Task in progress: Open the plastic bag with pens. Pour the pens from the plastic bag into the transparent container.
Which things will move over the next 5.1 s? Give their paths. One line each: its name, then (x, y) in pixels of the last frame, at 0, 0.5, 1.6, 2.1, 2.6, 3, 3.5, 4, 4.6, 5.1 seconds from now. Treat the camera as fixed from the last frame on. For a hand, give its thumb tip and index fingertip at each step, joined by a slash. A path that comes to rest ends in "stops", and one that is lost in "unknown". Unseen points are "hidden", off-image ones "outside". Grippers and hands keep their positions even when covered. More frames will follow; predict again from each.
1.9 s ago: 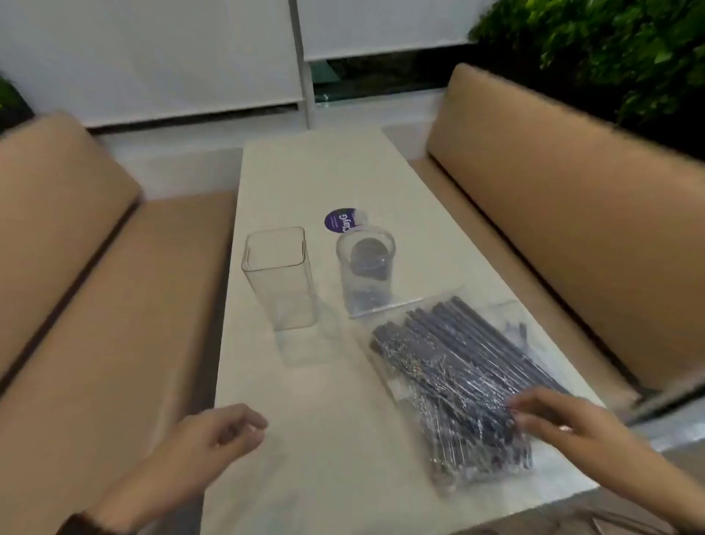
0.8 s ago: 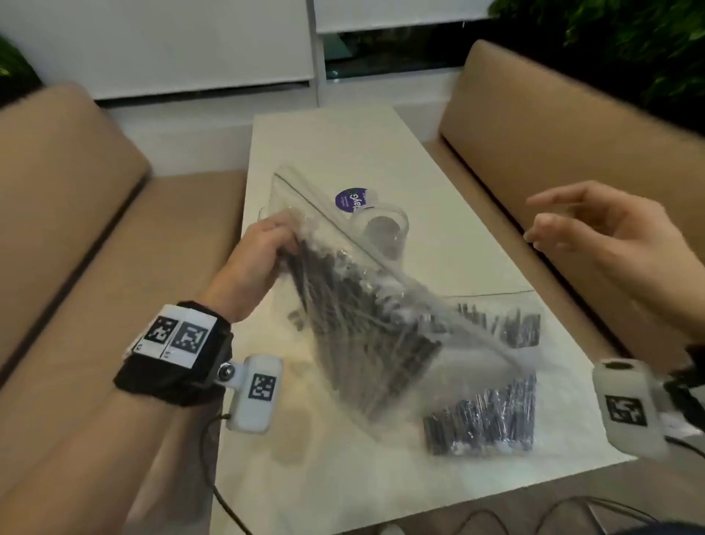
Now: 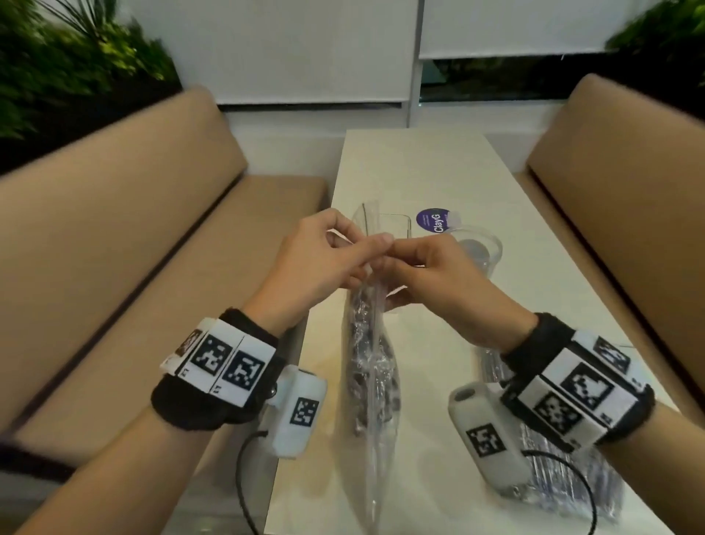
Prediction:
clear plastic zip bag: (371, 364) (350, 366) (368, 329) (383, 324) (387, 329) (370, 362) (364, 347) (367, 330) (386, 348) (373, 341)
bunch of wrapped black pens: (371, 364) (356, 371) (362, 335) (377, 334) (384, 334) (368, 357) (364, 347) (377, 330) (385, 329) (365, 317)
left hand: (393, 234)/(366, 242) (374, 235)/(373, 246) (283, 291)/(333, 245) (331, 315)/(354, 226) (320, 299)/(354, 236) (344, 298)/(348, 306) (333, 352)/(338, 320) (321, 328)/(340, 317) (356, 363)/(343, 277) (358, 322)/(357, 303)
right hand: (376, 259)/(357, 265) (376, 247)/(370, 261) (470, 283)/(456, 268) (449, 286)/(426, 295) (446, 315)/(413, 294) (433, 304)/(426, 308) (437, 346)/(418, 332) (414, 316)/(400, 321) (421, 307)/(418, 323) (409, 350)/(417, 335)

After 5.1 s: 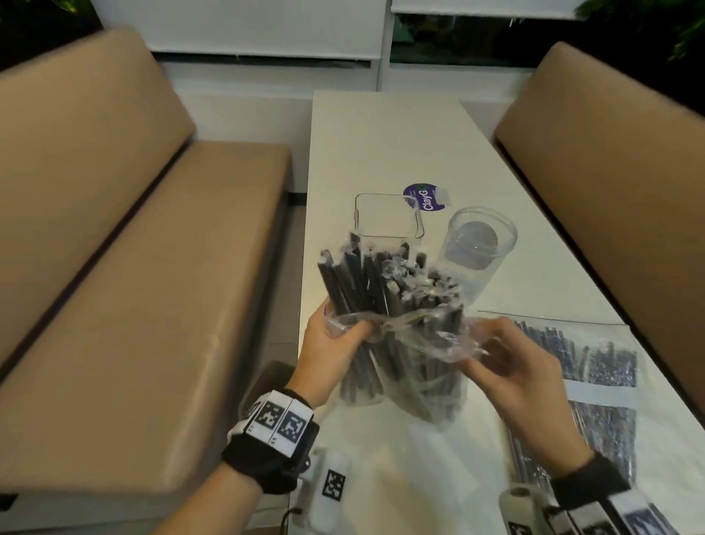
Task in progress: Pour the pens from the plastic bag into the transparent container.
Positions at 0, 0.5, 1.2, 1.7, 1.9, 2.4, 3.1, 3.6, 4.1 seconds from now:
clear plastic zip bag: (410, 355) (412, 380) (429, 367) (506, 264) (533, 221) (419, 78) (394, 109) (399, 123) (392, 100)
bunch of wrapped black pens: (397, 325) (404, 360) (416, 343) (502, 259) (534, 227) (423, 83) (397, 132) (403, 146) (402, 164)
left hand: (375, 325)/(371, 303) (405, 379)/(373, 316) (417, 336)/(397, 318) (433, 175)/(417, 131) (495, 208)/(506, 112) (426, 142)/(397, 104) (398, 168)/(357, 108) (398, 175)/(363, 116) (376, 134)/(362, 112)
right hand: (450, 361)/(461, 344) (451, 354)/(445, 345) (480, 310)/(475, 312) (522, 265)/(542, 204) (520, 177)/(502, 127) (435, 152)/(423, 108) (407, 161)/(407, 125) (409, 161)/(417, 134) (435, 106)/(425, 114)

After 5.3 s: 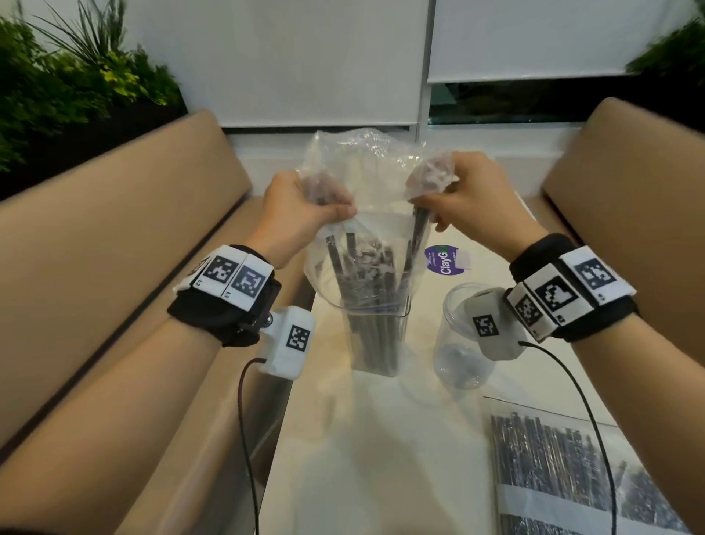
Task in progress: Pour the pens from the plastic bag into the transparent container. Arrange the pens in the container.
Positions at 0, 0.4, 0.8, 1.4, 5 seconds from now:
clear plastic zip bag: (369, 210) (371, 212) (373, 212) (377, 209) (569, 320)
left hand: (357, 209)/(351, 204) (345, 210)/(342, 210) (365, 198)/(329, 214) (348, 204)/(334, 198) unknown
right hand: (409, 188)/(413, 189) (434, 191)/(428, 190) (449, 181)/(440, 162) (406, 176)/(426, 171) unknown

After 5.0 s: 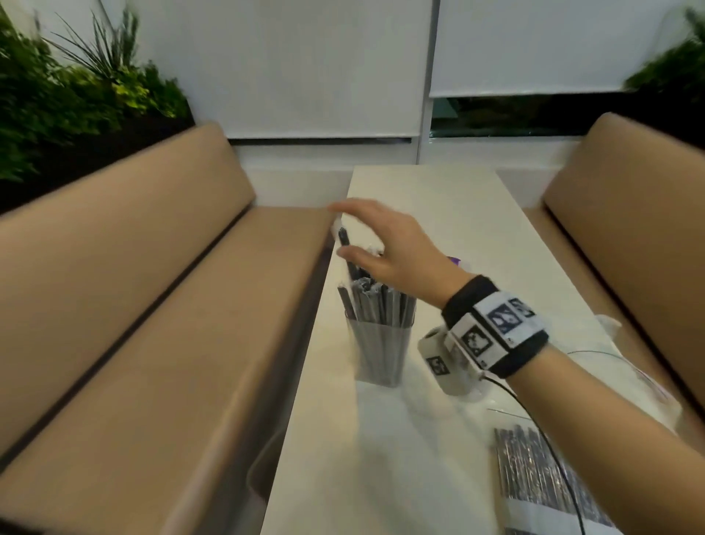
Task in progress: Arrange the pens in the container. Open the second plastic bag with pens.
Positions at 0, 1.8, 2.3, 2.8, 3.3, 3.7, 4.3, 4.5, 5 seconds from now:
clear zip bag with white stripe: (545, 480) (545, 480) (545, 480) (545, 480) (545, 480) (545, 480) (545, 480) (545, 480) outside
bunch of thin wrapped black pens: (540, 480) (540, 480) (540, 480) (540, 480) (540, 480) (540, 480) (540, 480) (540, 480) outside

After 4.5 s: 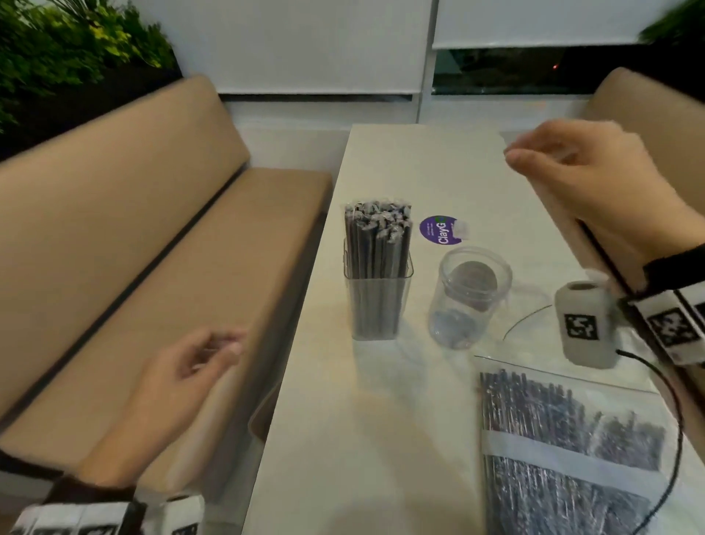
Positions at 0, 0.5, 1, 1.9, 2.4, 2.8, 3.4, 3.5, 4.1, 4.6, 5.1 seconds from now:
clear zip bag with white stripe: (567, 452) (566, 487) (481, 421) (428, 449) (415, 467) (382, 488) outside outside (342, 534) (344, 452) (332, 442)
bunch of thin wrapped black pens: (556, 458) (562, 492) (485, 429) (435, 481) (425, 513) (383, 534) outside outside outside (338, 465) (336, 447)
left hand: (248, 350)/(249, 342) (516, 413)/(490, 409) (423, 370)/(433, 361) (384, 312)/(389, 313) (375, 320)/(390, 344) (363, 322)/(370, 336) (333, 336)/(333, 346) (338, 341)/(334, 360) (326, 391)/(342, 331) (285, 333)/(307, 315) (334, 438)/(312, 347)
right hand: (510, 151)/(505, 155) (519, 436)/(514, 395) (495, 341)/(486, 320) (398, 292)/(383, 315) (392, 334)/(398, 346) (357, 315)/(374, 319) (326, 351)/(335, 361) (331, 355)/(339, 363) (363, 377)/(369, 315) (464, 360)/(438, 367) (388, 488)/(372, 366)

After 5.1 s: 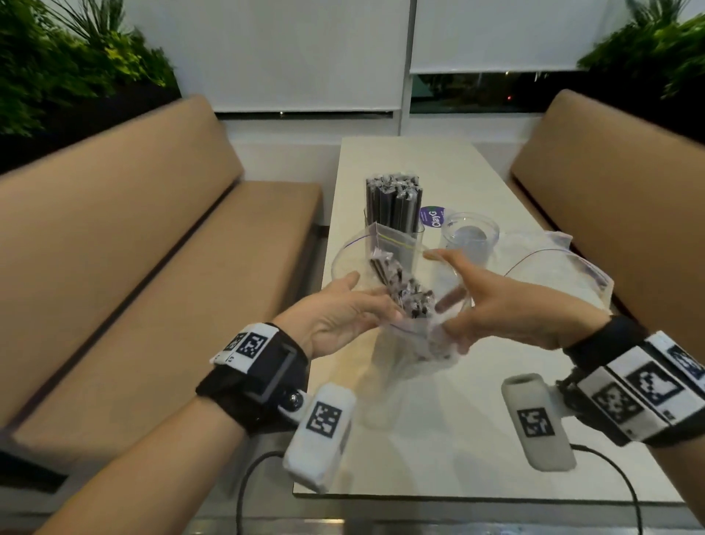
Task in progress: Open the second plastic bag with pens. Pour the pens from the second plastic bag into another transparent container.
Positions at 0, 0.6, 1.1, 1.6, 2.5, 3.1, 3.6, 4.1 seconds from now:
clear zip bag with white stripe: (399, 303) (397, 286) (396, 286) (406, 303) (470, 312) (490, 194) (503, 112) (508, 86)
bunch of thin wrapped black pens: (405, 298) (415, 286) (394, 290) (409, 306) (479, 278) (493, 183) (502, 116) (506, 98)
left hand: (389, 324)/(355, 279) (422, 317)/(372, 286) (396, 339)/(354, 261) (402, 348)/(378, 261) (486, 269)/(443, 254) unknown
right hand: (438, 337)/(416, 265) (416, 311)/(434, 236) (449, 292)/(432, 263) (436, 289)/(422, 284) (470, 304)/(495, 248) unknown

